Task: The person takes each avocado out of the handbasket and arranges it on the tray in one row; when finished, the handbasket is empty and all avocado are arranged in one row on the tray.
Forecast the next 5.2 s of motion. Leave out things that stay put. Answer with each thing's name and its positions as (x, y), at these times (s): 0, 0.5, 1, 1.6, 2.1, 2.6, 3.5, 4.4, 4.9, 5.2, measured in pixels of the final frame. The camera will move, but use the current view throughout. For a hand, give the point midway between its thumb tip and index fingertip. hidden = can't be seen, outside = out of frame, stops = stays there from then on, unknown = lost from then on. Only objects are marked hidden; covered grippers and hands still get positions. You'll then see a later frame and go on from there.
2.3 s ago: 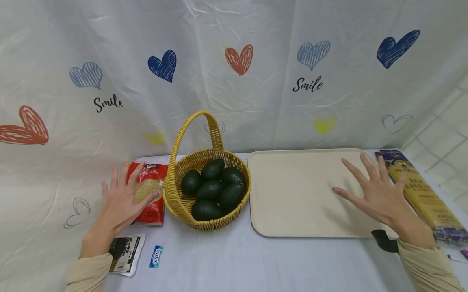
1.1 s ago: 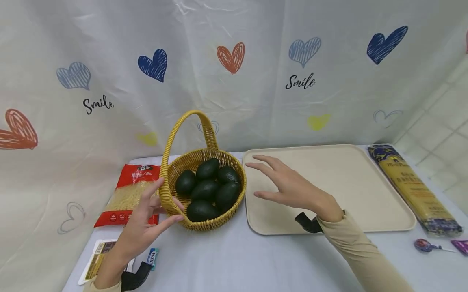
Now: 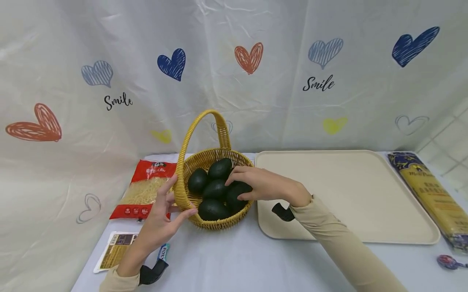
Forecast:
dark green avocado: (238, 196) (237, 198) (235, 199) (233, 196) (257, 178) (293, 181) (284, 196) (278, 188) (277, 186) (273, 185)
right hand: (239, 194) (239, 201) (236, 204) (234, 202) (256, 185) (293, 185) (284, 198) (277, 189) (278, 184) (274, 181)

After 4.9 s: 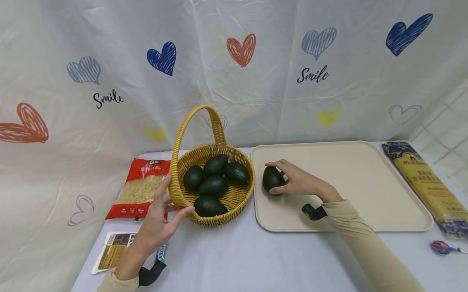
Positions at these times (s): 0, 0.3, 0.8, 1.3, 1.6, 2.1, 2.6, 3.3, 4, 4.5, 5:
dark green avocado: (273, 180) (269, 179) (266, 180) stops
dark green avocado: (210, 206) (210, 206) (210, 206) (210, 206) (210, 206) (210, 206) (210, 206) (210, 206) (208, 205) (204, 204) (201, 204)
right hand: (274, 178) (270, 176) (268, 178) (268, 176) (267, 175) (271, 174) (269, 155) (223, 196) (210, 207) (203, 207) (200, 208)

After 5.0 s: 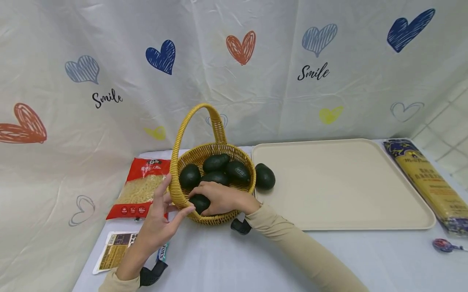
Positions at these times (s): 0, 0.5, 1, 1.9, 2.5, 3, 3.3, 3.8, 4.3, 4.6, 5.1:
dark green avocado: (201, 204) (210, 198) (240, 179) (305, 178) (301, 190) (296, 183) (292, 178) (290, 175) (289, 178) (291, 178) (287, 177)
right hand: (200, 207) (209, 201) (241, 179) (307, 177) (302, 188) (302, 177) (302, 170) (293, 171) stops

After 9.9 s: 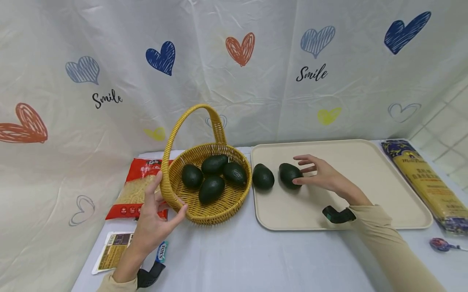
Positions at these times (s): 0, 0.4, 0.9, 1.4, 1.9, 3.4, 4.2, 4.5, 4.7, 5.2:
dark green avocado: (211, 189) (211, 189) (211, 189) (211, 189) (211, 189) (206, 199) (209, 197) (207, 202) (207, 202) (215, 190)
right hand: (300, 170) (294, 174) (292, 175) (292, 173) (273, 158) (210, 200) (209, 199) (209, 203) (210, 205) (217, 194)

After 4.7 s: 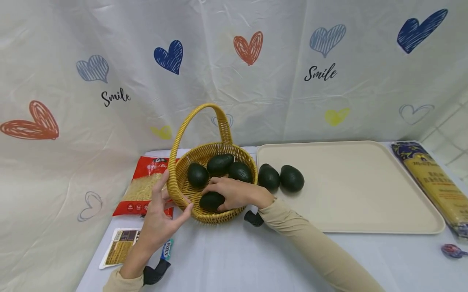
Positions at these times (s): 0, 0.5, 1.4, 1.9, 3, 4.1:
dark green avocado: (213, 201) (220, 190) (323, 167) (321, 179) (317, 181) (317, 181)
right hand: (216, 204) (222, 193) (322, 166) (321, 176) (321, 176) (325, 164)

